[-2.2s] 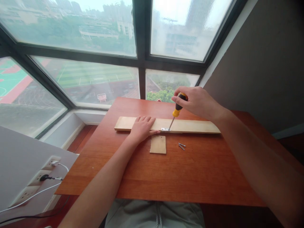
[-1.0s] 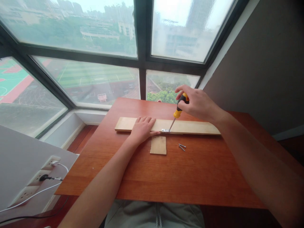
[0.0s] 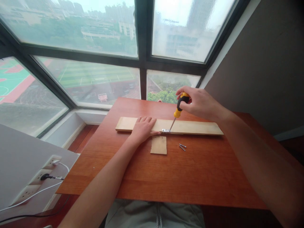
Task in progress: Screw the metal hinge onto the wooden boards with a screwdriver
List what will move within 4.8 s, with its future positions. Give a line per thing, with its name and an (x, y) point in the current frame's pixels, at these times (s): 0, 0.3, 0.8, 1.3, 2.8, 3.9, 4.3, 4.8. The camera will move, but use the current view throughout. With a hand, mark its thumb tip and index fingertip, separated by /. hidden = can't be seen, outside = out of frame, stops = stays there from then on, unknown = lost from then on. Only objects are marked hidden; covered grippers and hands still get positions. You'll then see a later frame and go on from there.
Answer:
yellow and black screwdriver: (178, 112) (175, 110) (173, 111) (174, 111) (170, 112) stops
right hand: (181, 104)/(176, 97) (181, 101)/(175, 95) (179, 102)/(173, 95) (179, 101)/(175, 96) (174, 104)/(170, 101) (177, 104)/(171, 102) (180, 104)/(174, 104) (170, 98)/(169, 96)

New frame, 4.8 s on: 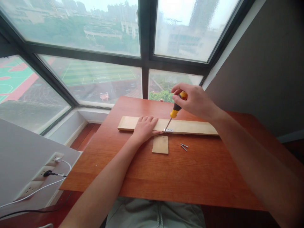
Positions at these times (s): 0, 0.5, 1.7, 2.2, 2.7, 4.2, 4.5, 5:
yellow and black screwdriver: (174, 112) (176, 112) (176, 112) (178, 113) (177, 112) (183, 112) stops
right hand: (174, 97)/(172, 96) (177, 100)/(177, 102) (179, 100)/(178, 100) (183, 104)/(180, 101) (180, 102)/(182, 98) (182, 101)/(189, 100) (178, 99)/(187, 100) (183, 103)/(179, 98)

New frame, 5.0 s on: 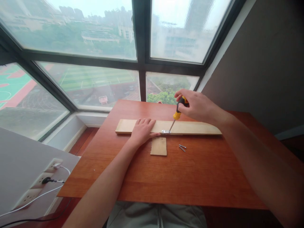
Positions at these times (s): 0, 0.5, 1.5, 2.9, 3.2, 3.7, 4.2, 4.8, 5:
right hand: (179, 105)/(174, 100) (180, 103)/(176, 100) (178, 102)/(179, 97) (181, 104)/(183, 87) (179, 103)/(182, 95) (181, 104)/(181, 93) (182, 107)/(178, 93) stops

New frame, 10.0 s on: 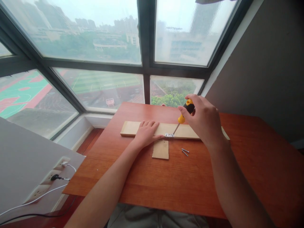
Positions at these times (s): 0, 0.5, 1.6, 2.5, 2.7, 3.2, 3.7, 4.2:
yellow and black screwdriver: (182, 118) (183, 118) (182, 119) (181, 117) (182, 117) (181, 118) (182, 117) (195, 110)
right hand: (183, 108)/(185, 99) (185, 108)/(185, 97) (185, 111)/(181, 96) (185, 109)/(183, 97) (185, 108)/(184, 98) (186, 112)/(182, 97) (186, 111)/(184, 96) (200, 109)/(194, 92)

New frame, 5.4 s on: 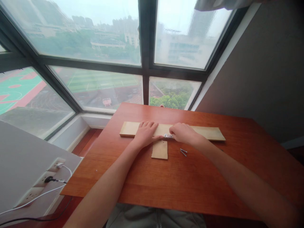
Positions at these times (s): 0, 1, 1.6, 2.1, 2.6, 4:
yellow and black screwdriver: hidden hidden hidden hidden (211, 149) (179, 121)
silver screw: hidden hidden (177, 138) (185, 150) (183, 147) (183, 147)
right hand: (175, 134)/(173, 137) (173, 133)/(176, 136) (181, 136)/(181, 140) (189, 149)/(189, 153) (194, 132)/(186, 124) (179, 109)/(180, 109)

